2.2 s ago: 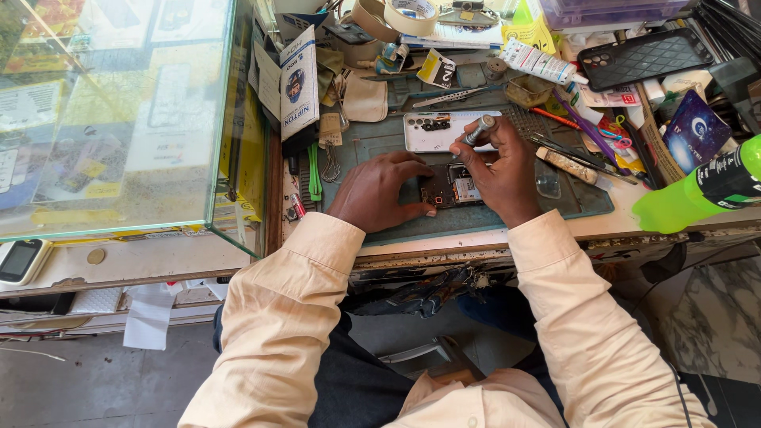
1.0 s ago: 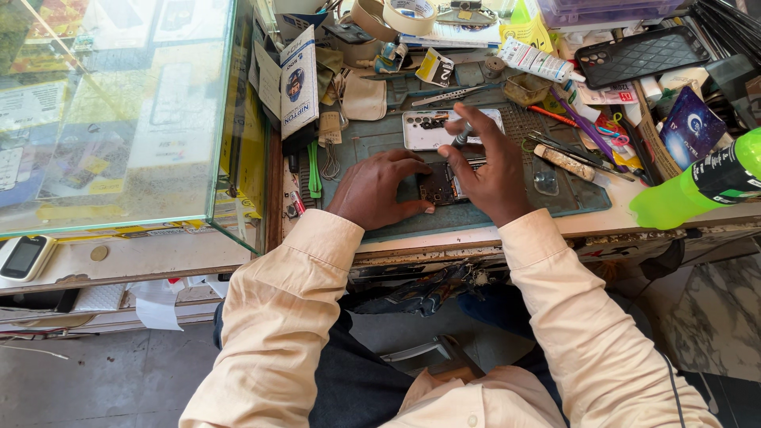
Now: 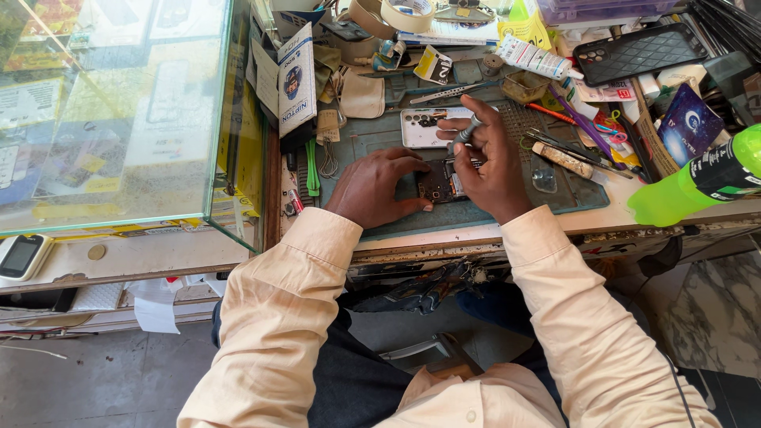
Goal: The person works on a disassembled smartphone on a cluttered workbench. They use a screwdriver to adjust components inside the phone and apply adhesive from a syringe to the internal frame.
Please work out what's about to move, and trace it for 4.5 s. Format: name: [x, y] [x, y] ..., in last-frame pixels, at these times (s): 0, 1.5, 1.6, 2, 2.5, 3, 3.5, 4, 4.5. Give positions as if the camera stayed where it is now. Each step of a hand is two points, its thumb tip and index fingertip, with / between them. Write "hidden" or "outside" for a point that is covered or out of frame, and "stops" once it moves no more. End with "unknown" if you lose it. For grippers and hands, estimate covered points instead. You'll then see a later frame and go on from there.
small silver-grey screwdriver: [465, 134] [468, 133] [469, 133] [468, 132] [465, 133] [469, 134] [506, 124] [507, 119] [510, 118]
left hand: [429, 212]/[425, 170] [429, 212]/[427, 170] [429, 212]/[426, 171] [429, 213]/[426, 171] [428, 212]/[426, 172] [428, 212]/[422, 166] [427, 214]/[419, 154] stops
right hand: [455, 147]/[465, 97] [454, 144]/[473, 95] [462, 142]/[479, 91] [456, 144]/[476, 92] [452, 148]/[471, 94] [460, 149]/[478, 93] [479, 126]/[512, 86] [486, 115]/[490, 121] [497, 112]/[498, 116]

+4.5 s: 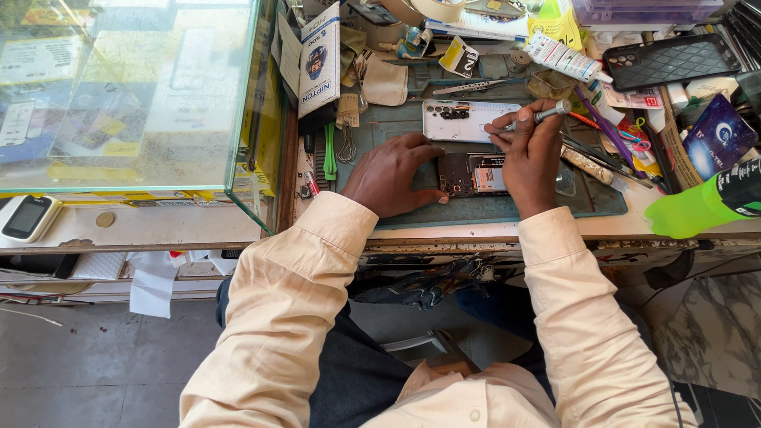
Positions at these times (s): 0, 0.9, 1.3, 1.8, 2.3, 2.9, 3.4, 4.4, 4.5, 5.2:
small silver-grey screwdriver: [537, 117] [494, 143] [480, 161] [473, 165] [472, 169] [466, 174] [471, 169] [465, 171] [466, 169] [451, 169]
right hand: [525, 109]/[525, 113] [473, 160]/[519, 102] [463, 174]/[487, 138] [460, 179]/[479, 143] [455, 183]/[475, 147] [453, 186]/[461, 150] [460, 181]/[467, 141] [450, 179]/[463, 139] [455, 175]/[466, 133] [440, 180]/[450, 133]

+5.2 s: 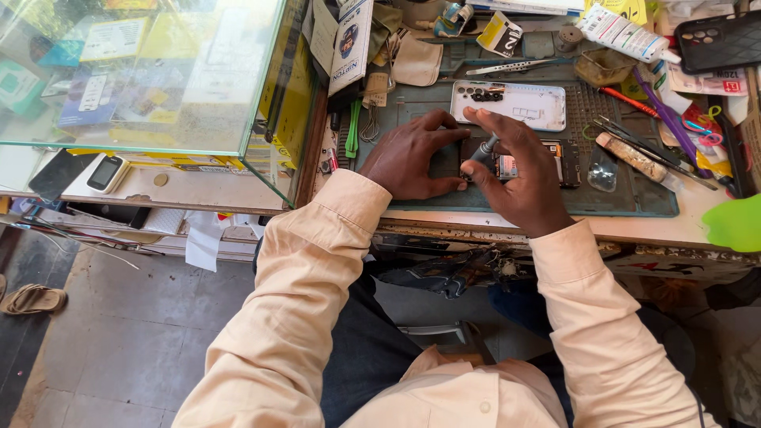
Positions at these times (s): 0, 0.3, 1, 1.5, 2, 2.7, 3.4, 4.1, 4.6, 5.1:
small silver-grey screwdriver: [482, 152] [490, 150] [491, 148] [492, 146] [498, 144] [495, 145] [570, 95] [597, 69] [499, 95] [486, 102]
left hand: [462, 189]/[467, 134] [461, 185]/[470, 136] [460, 184]/[470, 132] [462, 183]/[470, 133] [462, 182]/[471, 135] [460, 180]/[469, 134] [455, 171]/[464, 126] [453, 162]/[466, 132] [470, 183]/[462, 134] [471, 183]/[465, 134]
right hand: [470, 163]/[482, 112] [483, 162]/[492, 109] [486, 164]/[496, 103] [480, 162]/[494, 107] [482, 163]/[502, 103] [488, 164]/[507, 98] [545, 102]/[568, 79] [578, 69]/[590, 63] [482, 111]/[509, 51] [469, 116]/[490, 65]

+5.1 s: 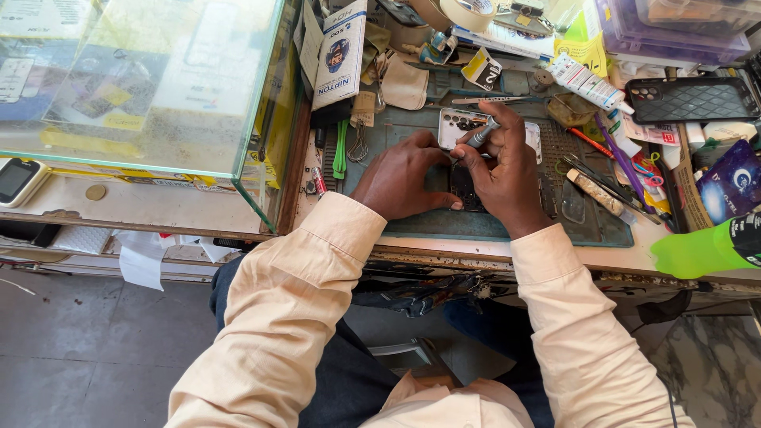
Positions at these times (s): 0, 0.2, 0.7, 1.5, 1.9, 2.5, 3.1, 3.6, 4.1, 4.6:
opened black smartphone: [486, 190] [487, 190] [486, 191] [491, 189] [506, 192] [502, 189] [503, 190] [504, 190] [503, 191] [498, 188]
right hand: [459, 147]/[485, 102] [456, 147]/[488, 110] [453, 148]/[479, 115] [461, 151]/[479, 103] [466, 151]/[488, 100] [471, 146]/[493, 96] [470, 151]/[493, 100] [467, 158]/[490, 106] [474, 153]/[497, 97] [475, 157]/[508, 92]

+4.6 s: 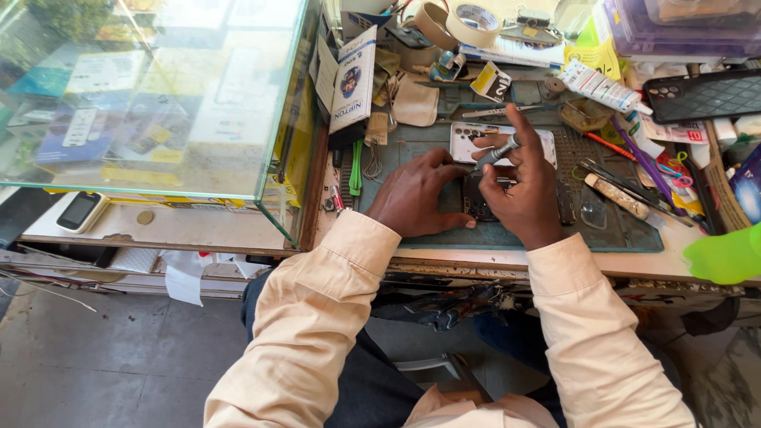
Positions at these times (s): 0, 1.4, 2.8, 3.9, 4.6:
small silver-grey screwdriver: [495, 153] [563, 137] [512, 186] [511, 172] [558, 158]
left hand: [471, 227]/[463, 174] [481, 227]/[473, 175] [481, 232]/[478, 174] [481, 229]/[484, 168] [485, 219]/[480, 160]
right hand: [487, 167]/[514, 104] [549, 129]/[558, 129] [496, 189]/[504, 176] [491, 172]/[500, 170] [542, 152]/[525, 159]

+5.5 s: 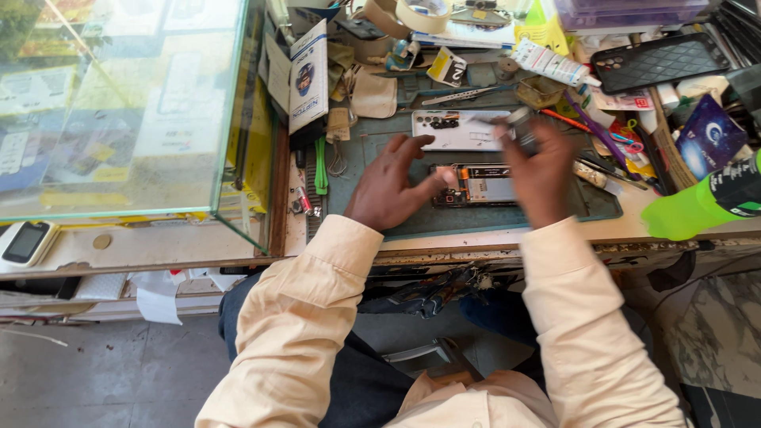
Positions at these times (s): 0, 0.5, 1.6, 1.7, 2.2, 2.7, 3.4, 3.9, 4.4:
small silver-grey screwdriver: [520, 126] [536, 102] [530, 107] [542, 121] [474, 174] [469, 173] [474, 164] [542, 151] [539, 150]
opened black smartphone: [484, 185] [482, 181] [481, 185] [482, 184] [470, 186] [466, 185] [468, 183] [451, 185] [458, 187]
black motherboard cover plate: [518, 137] [502, 103] [436, 130] stops
left hand: [454, 179]/[431, 140] [456, 210]/[432, 148] [450, 218]/[432, 155] [449, 214]/[434, 157] [447, 214]/[434, 161] [448, 213]/[437, 161] [448, 214]/[433, 160] [415, 214]/[403, 163] [451, 216]/[443, 154]
right hand: [497, 133]/[500, 129] [508, 115]/[524, 106] [519, 107]/[518, 121] [531, 121]/[525, 135] [464, 179]/[475, 180] [454, 180]/[463, 172] [463, 171]/[472, 170] [535, 165]/[522, 150] [517, 160]/[534, 137]

